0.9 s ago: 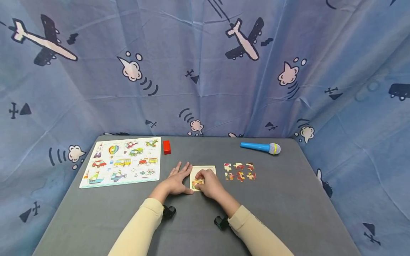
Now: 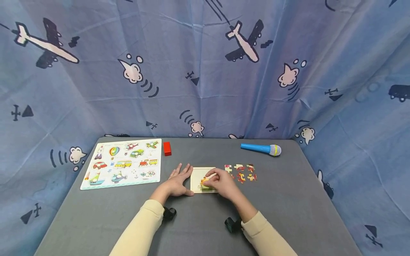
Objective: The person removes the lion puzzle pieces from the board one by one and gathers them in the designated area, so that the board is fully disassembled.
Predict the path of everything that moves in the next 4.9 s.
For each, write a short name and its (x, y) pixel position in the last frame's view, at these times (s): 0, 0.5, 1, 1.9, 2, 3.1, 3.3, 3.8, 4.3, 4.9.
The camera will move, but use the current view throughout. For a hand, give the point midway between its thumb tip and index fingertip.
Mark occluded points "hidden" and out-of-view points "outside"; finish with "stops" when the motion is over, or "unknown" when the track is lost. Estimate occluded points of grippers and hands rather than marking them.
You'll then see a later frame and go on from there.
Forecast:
yellow-orange lion puzzle piece: (206, 183) (222, 187) (230, 190) hidden hidden (231, 189) stops
orange and green lion puzzle piece: (203, 187) (203, 187) (203, 187) (203, 187) (203, 187) (203, 186) (203, 186) (204, 186) (215, 182) (241, 188)
right hand: (211, 181) (229, 186) (237, 188) (227, 183) (225, 183) (209, 187) (208, 187) (209, 186) (224, 180) (249, 185)

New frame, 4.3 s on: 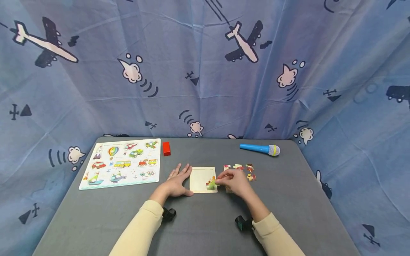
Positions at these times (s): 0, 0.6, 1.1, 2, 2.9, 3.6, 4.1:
orange and green lion puzzle piece: (214, 182) (241, 188) (242, 189) hidden (243, 190) stops
green and red corner puzzle piece: (211, 186) (211, 186) (211, 186) (211, 186) (211, 185) (222, 182) (246, 182)
right hand: (224, 180) (248, 185) (250, 186) (222, 179) (216, 185) (227, 177) (250, 176)

